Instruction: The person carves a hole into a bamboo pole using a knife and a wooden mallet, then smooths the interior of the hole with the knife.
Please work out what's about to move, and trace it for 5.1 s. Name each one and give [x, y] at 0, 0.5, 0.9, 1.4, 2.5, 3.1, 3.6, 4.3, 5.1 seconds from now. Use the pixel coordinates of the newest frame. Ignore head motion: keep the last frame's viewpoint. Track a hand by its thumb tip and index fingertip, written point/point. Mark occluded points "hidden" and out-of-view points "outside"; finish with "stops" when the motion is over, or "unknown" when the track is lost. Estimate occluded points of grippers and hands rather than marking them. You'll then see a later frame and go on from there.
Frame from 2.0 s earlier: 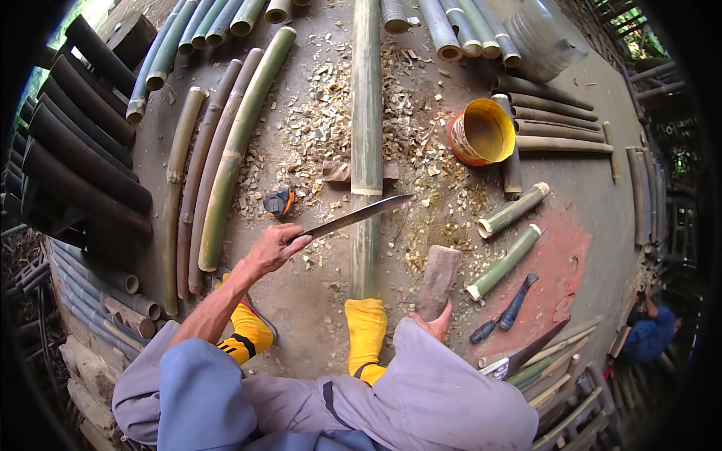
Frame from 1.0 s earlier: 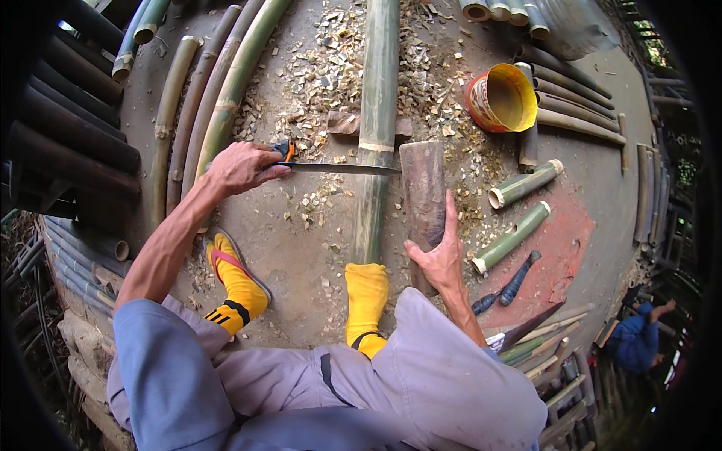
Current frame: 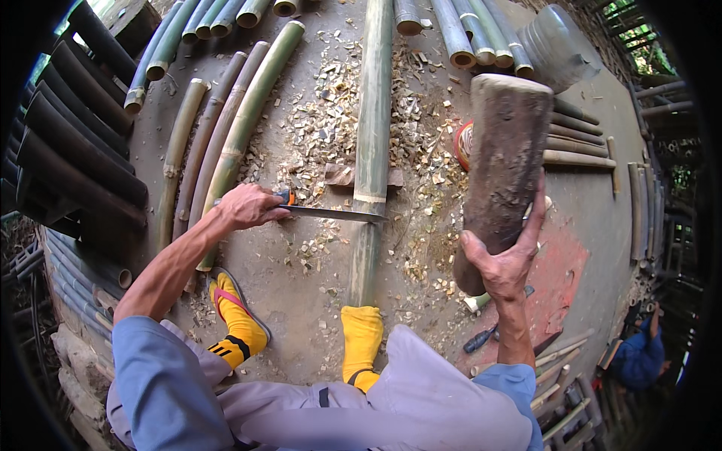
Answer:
long knife: [319, 213] [323, 211] [322, 211] [316, 208] [314, 218] [319, 217] [319, 227] [312, 251] [312, 247]
wooden mallet: [502, 175] [488, 197] [477, 212] [384, 231] [376, 234] [423, 274] [425, 274] [409, 274] [369, 355]
left hand: [284, 214]/[273, 210] [288, 212]/[277, 209] [288, 212]/[278, 206] [287, 211]/[276, 207] [292, 223]/[276, 217] [289, 230]/[278, 212] [272, 246]/[273, 233] [259, 243]/[263, 235] [262, 236]/[264, 229]

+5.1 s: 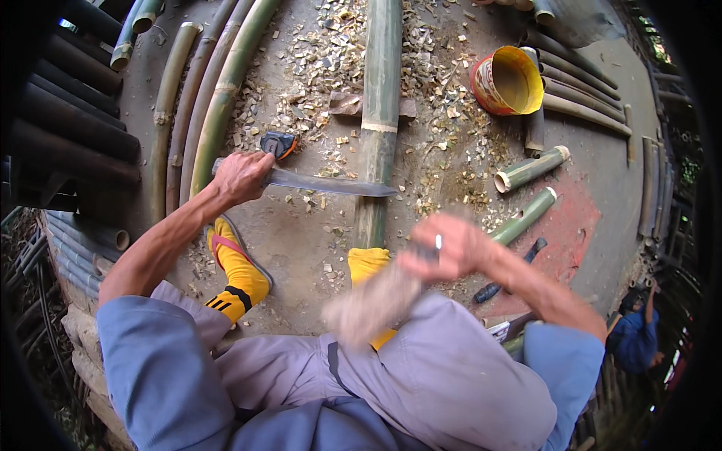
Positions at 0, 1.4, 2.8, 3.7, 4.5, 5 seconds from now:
long knife: [314, 184] [317, 177] [313, 150] [314, 147] [315, 153] [306, 155]
wooden mallet: [378, 302] [361, 314] [425, 185] [417, 77] [379, 135] [399, 150]
left hand: [259, 175]/[261, 167] [263, 170]/[266, 163] [256, 154]/[255, 143] [257, 154]/[258, 144] [259, 155]/[264, 144] [255, 166]/[261, 152]
right hand: [423, 254]/[400, 236] [399, 257]/[386, 241] [418, 220]/[450, 160] [415, 143]/[437, 51] [412, 169]/[418, 103] [417, 197]/[422, 124]

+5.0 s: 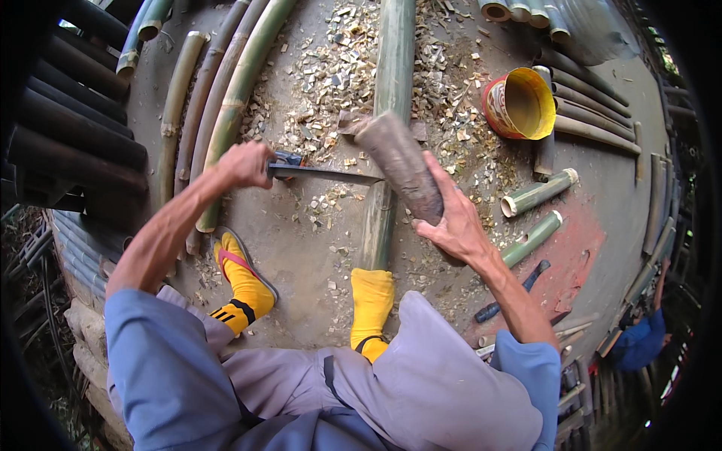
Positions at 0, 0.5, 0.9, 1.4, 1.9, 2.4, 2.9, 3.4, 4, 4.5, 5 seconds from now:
long knife: [314, 174] [329, 212] [318, 207] [318, 206] [317, 208] [317, 207] [317, 208] [317, 208] [316, 208] [316, 207] [319, 200]
wooden mallet: [407, 178] [449, 237] [426, 234] [424, 233] [423, 232] [423, 232] [423, 232] [422, 232] [422, 232] [423, 231] [369, 272]
left hand: [263, 184]/[269, 169] [277, 208]/[277, 200] [267, 202]/[265, 191] [265, 202]/[263, 190] [264, 204]/[262, 190] [263, 203]/[263, 189] [263, 204]/[262, 190] [265, 203]/[262, 189] [263, 202]/[262, 188] [264, 199]/[263, 186] [263, 190]/[266, 178]
right hand: [422, 226]/[432, 154] [436, 266]/[484, 213] [415, 274]/[454, 228] stops

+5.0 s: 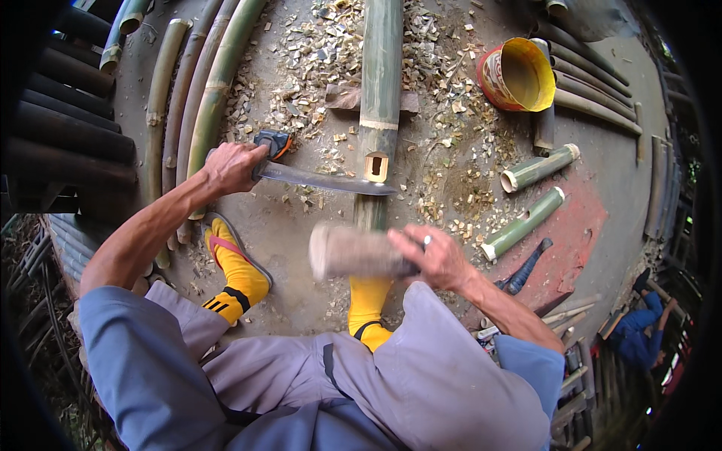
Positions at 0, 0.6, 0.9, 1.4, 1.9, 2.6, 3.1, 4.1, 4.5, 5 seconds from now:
long knife: [309, 179] [309, 176] [312, 176] [295, 59] [321, 154] [316, 150] [315, 189] [621, 245] [575, 246] [564, 277]
wooden mallet: [363, 253] [357, 233] [367, 218] [463, 163] [488, 180] [442, 181] [473, 199] [464, 230] stops
left hand: [251, 173]/[254, 160] [252, 163]/[257, 151] [253, 160]/[258, 150] [270, 119]/[271, 105] [264, 167]/[264, 150] [262, 168]/[262, 153] [258, 178]/[261, 166] [413, 224]/[415, 186] [357, 213]/[358, 176] [365, 211]/[364, 175]
right hand: [404, 264]/[393, 230] [401, 250]/[382, 220] [410, 246]/[394, 206] [445, 208]/[488, 153] [463, 226]/[515, 163] [445, 228]/[474, 152] [445, 245]/[501, 190] [509, 240]/[521, 240] [525, 249]/[537, 256] [526, 281]/[539, 281]

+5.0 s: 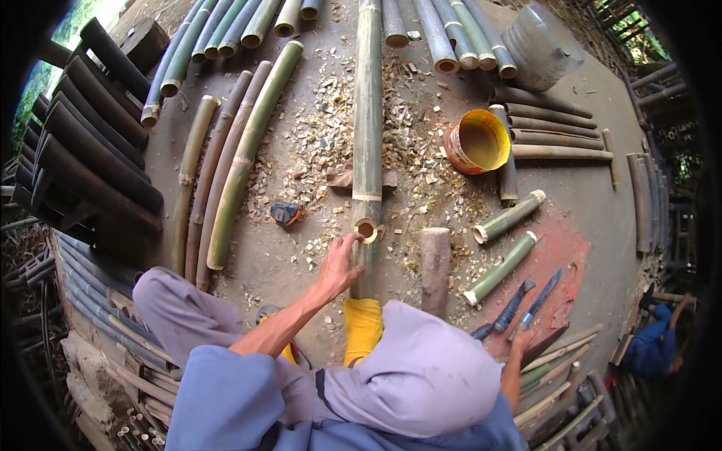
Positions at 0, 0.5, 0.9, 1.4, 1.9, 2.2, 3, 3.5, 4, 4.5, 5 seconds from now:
long knife: [539, 301] [535, 321] stops
left hand: [358, 268]/[357, 239] [358, 280]/[353, 261] [352, 267]/[345, 255] [332, 260]/[330, 252] [322, 265]/[323, 259] [319, 261]/[318, 257] [327, 278]/[331, 269] stops
right hand: [516, 323]/[530, 321] [431, 342]/[440, 332] [417, 344]/[425, 334] [535, 357]/[543, 349] [225, 365]/[234, 355] [224, 387]/[219, 376] [241, 366]/[247, 353] [241, 372]/[249, 362] [239, 365]/[251, 357] [247, 367]/[256, 363] [244, 369]/[246, 359]

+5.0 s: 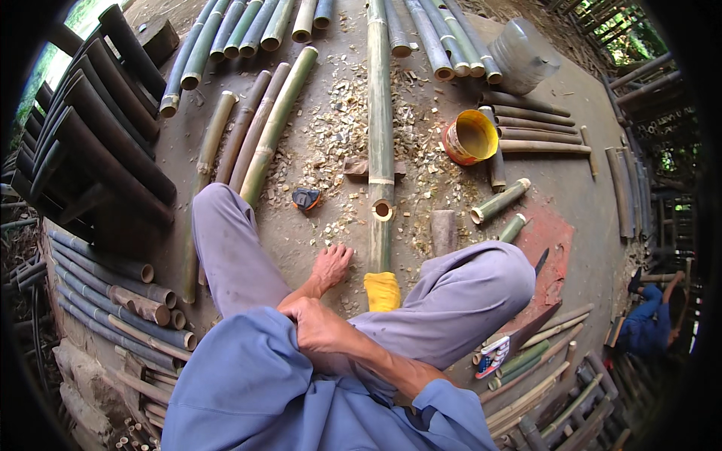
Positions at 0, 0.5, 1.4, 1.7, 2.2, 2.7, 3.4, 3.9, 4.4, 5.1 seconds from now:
blue-grey bamboo pole: [184, 55] [184, 55] [184, 55] [184, 55] [184, 55] [184, 55] [184, 55] [162, 55] [159, 62] [152, 66]
left hand: [343, 266]/[347, 254] [342, 267]/[346, 253] [344, 266]/[347, 253] [343, 265]/[347, 252] [345, 264]/[350, 252] [348, 261]/[347, 250] [172, 152]/[172, 150] [175, 97]/[160, 100] [175, 102]/[171, 109] [164, 104]/[163, 105]
right hand: [282, 337]/[282, 328] [282, 330]/[293, 326] [287, 328]/[297, 321] [279, 333]/[297, 326] [283, 344]/[287, 338] [282, 317]/[297, 314] [296, 242]/[301, 234] [318, 235]/[321, 229] stops

